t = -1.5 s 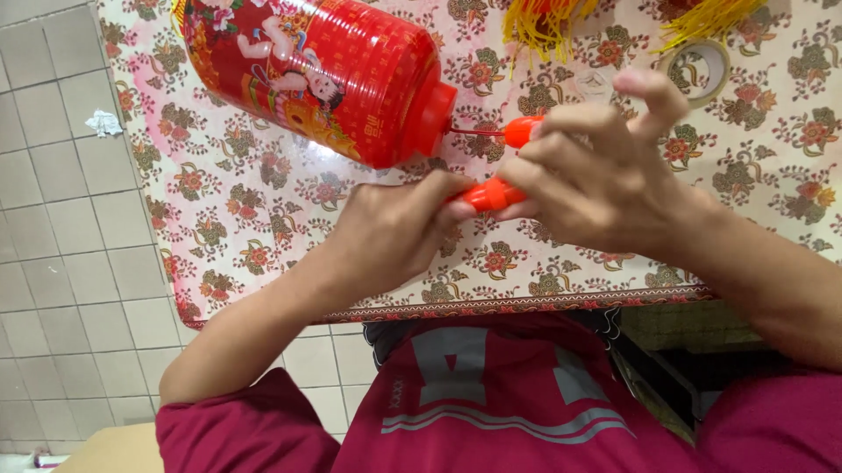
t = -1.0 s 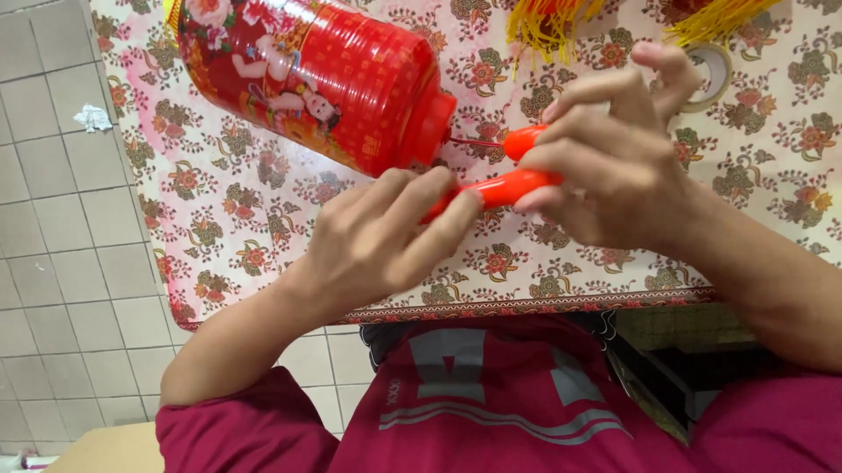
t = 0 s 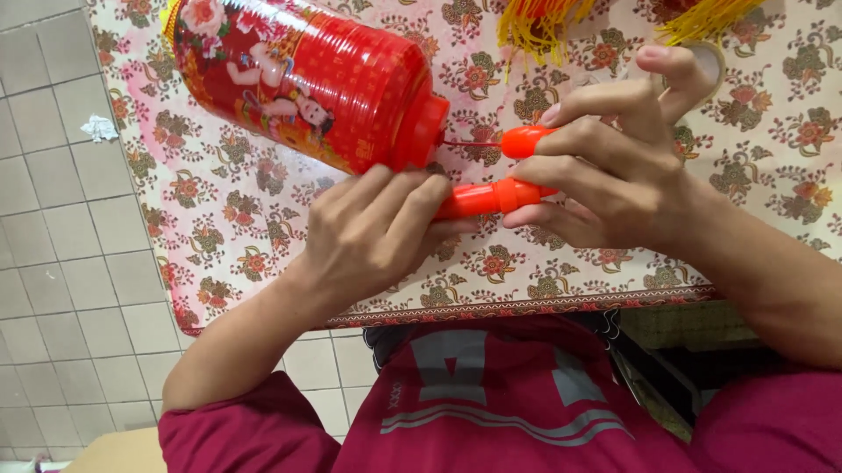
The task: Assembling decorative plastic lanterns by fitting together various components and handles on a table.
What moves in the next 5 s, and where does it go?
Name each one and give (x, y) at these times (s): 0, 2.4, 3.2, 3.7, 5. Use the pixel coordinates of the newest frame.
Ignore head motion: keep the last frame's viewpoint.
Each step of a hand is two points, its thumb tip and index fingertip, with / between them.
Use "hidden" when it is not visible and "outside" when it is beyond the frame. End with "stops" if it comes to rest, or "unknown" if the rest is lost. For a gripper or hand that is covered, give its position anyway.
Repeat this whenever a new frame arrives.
orange handle tube: (441, 205) (460, 210) (386, 175) (409, 187) (413, 197)
orange cap with wire and hanger: (526, 142) (538, 109) stops
blue and white battery: hidden hidden hidden (706, 44) (684, 75)
left hand: (479, 226)/(442, 190) (469, 207)/(470, 222) (472, 177)/(473, 174) (433, 196)/(424, 156) (459, 202)/(445, 168)
right hand: (507, 222)/(521, 180) (707, 89)/(730, 84) (482, 208)/(460, 177) (680, 53)/(737, 78) (674, 98)/(708, 79)

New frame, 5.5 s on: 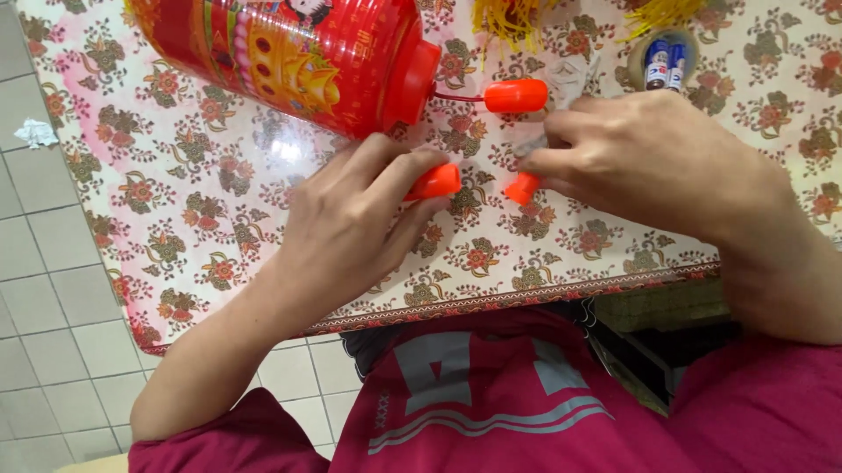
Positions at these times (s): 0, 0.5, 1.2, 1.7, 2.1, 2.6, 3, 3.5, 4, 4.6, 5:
orange handle tube: (408, 187) (430, 191) (432, 198) (429, 196) (433, 219) (426, 200) (425, 201) (436, 169) (428, 163) (432, 160) (449, 142)
orange cap with wire and hanger: (516, 97) (513, 109) (501, 125) (505, 122) (507, 132) (501, 129) (516, 114) (530, 98) (537, 92) (532, 113) (543, 91)
left hand: (440, 192)/(433, 155) (456, 200)/(463, 159) (449, 207)/(456, 162) (461, 207)/(448, 165) (452, 211)/(430, 256) (470, 226)/(457, 160) (437, 214)/(460, 164) (412, 178)/(412, 153) (429, 181)/(377, 151) (395, 156)/(365, 191) (417, 149)/(400, 107)
right hand: (556, 169)/(537, 167) (486, 174)/(514, 160) (486, 193)/(461, 184) (476, 190)/(469, 170) (474, 198)/(461, 206) (482, 185)/(465, 173) (485, 175)/(472, 160) (502, 164)/(495, 133) (516, 153)/(504, 121) (524, 150)/(516, 128) (528, 149)/(531, 111)

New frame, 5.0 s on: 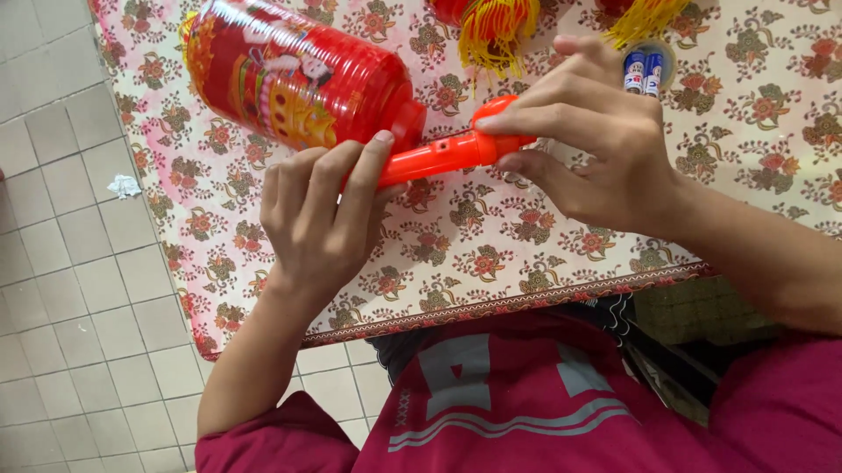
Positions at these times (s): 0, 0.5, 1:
orange handle tube: (424, 160) (423, 174) (411, 194)
orange cap with wire and hanger: (496, 112) (498, 122) (508, 158)
left hand: (399, 169)/(383, 136) (436, 178)/(390, 130) (380, 131)/(385, 114)
right hand: (489, 161)/(488, 129) (501, 156)/(491, 128) (502, 198)/(470, 149)

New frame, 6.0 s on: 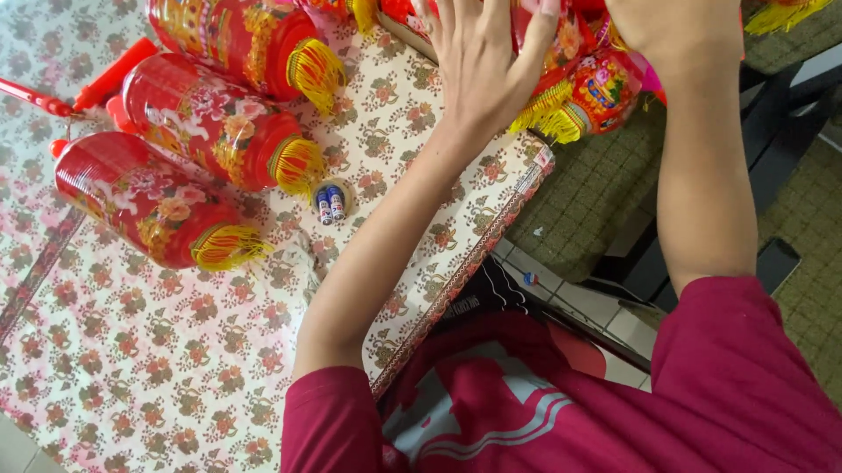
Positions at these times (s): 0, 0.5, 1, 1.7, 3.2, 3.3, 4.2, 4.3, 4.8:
red plastic lantern: (559, 46) (524, 66) (492, 92) (492, 92) hidden hidden hidden hidden hidden
red plastic lantern: (147, 201) (147, 201) (147, 201) (113, 274) (37, 463) outside outside outside outside
orange handle tube: (118, 72) (118, 72) hidden hidden (169, 206) (175, 214) (217, 270) (224, 285) (274, 308)
orange cap with wire and hanger: (62, 147) (62, 147) hidden hidden (209, 311) (211, 318) (203, 386) (187, 406) hidden
left hand: (548, 6)/outside (494, 43)/(481, 26) (161, 198)/(160, 200) (140, 332)/(111, 300) (131, 398)/(122, 365) (127, 386)/(125, 372) (189, 360)/(145, 354) (231, 361)/(173, 344) (236, 352)/(221, 345)

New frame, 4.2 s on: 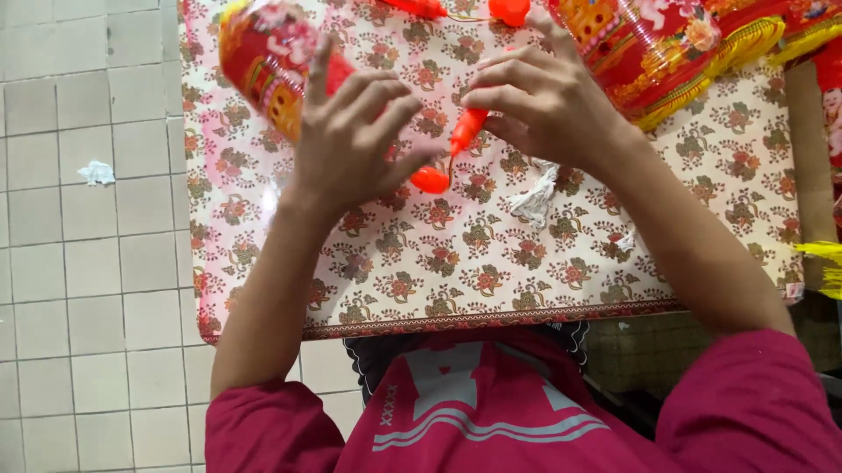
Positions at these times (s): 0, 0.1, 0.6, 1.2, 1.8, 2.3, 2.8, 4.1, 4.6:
red plastic lantern: (289, 79) (299, 129) stops
orange handle tube: (480, 105) (486, 122) (526, 174) (521, 175) (524, 180) (518, 164) (521, 156) (527, 152) (532, 131)
orange cap with wire and hanger: (430, 179) (427, 181) hidden hidden hidden (395, 147) hidden (402, 135) (406, 149)
left hand: (452, 150)/(422, 109) (483, 185)/(458, 125) (486, 183)/(486, 166) (491, 183)/(485, 159) (494, 186)/(491, 161) (488, 167)/(485, 146) (500, 179)/(484, 136) (489, 158)/(487, 136) (465, 148)/(484, 125)
right hand: (471, 122)/(465, 108) (472, 131)/(470, 124) (504, 174)/(495, 201) (501, 175)/(500, 159) (503, 188)/(513, 207) (515, 166)/(504, 179) (497, 174)/(501, 147) (508, 163)/(505, 141) (527, 143)/(533, 120)

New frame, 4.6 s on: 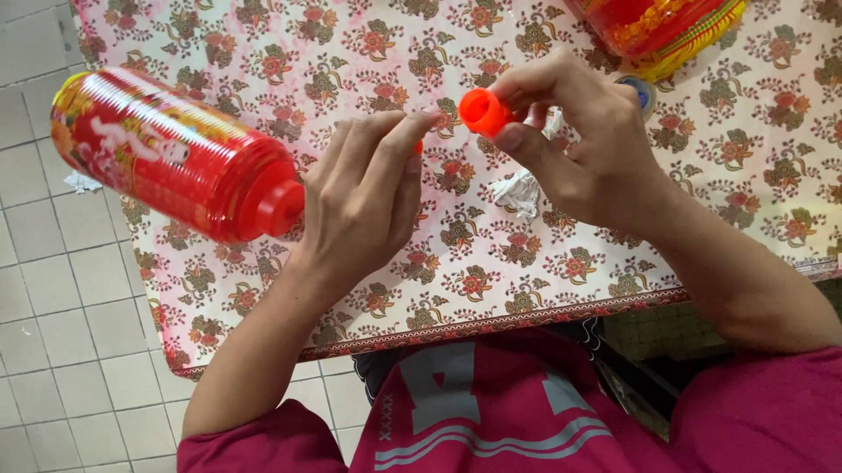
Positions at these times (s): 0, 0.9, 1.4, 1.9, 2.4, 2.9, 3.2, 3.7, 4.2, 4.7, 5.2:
blue and white battery: (613, 96) (613, 96) (612, 94) (611, 93) (608, 94) (540, 154) (505, 159) (481, 171) hidden hidden hidden
blue and white battery: (622, 108) (622, 108) (622, 108) (622, 108) (622, 108) (622, 108) (622, 108) (622, 108) (620, 103) (619, 100) (597, 156)
orange handle tube: (493, 114) (457, 196) (434, 179) (431, 162) (449, 173) (459, 180) (456, 181) (461, 183) (469, 189) (466, 189) (463, 192)
orange cap with wire and hanger: (323, 161) (340, 191) stops
left hand: (411, 143)/(429, 111) (472, 199)/(453, 154) (477, 201)/(432, 165) (453, 188)/(430, 174) (465, 189)/(447, 163) (480, 205)/(457, 164) (476, 201)/(455, 170) (476, 205)/(460, 170) (470, 205)/(471, 163) (469, 204)/(467, 167) (469, 203)/(453, 186)
right hand: (490, 129)/(497, 95) (464, 205)/(472, 178) (520, 150)/(512, 139) (622, 102)/(627, 80) (601, 85)/(622, 82) (567, 150)/(591, 114) (526, 164)/(538, 127) (487, 182)/(492, 169) (605, 114)/(600, 100) (606, 120)/(609, 101) (607, 164)/(619, 133)

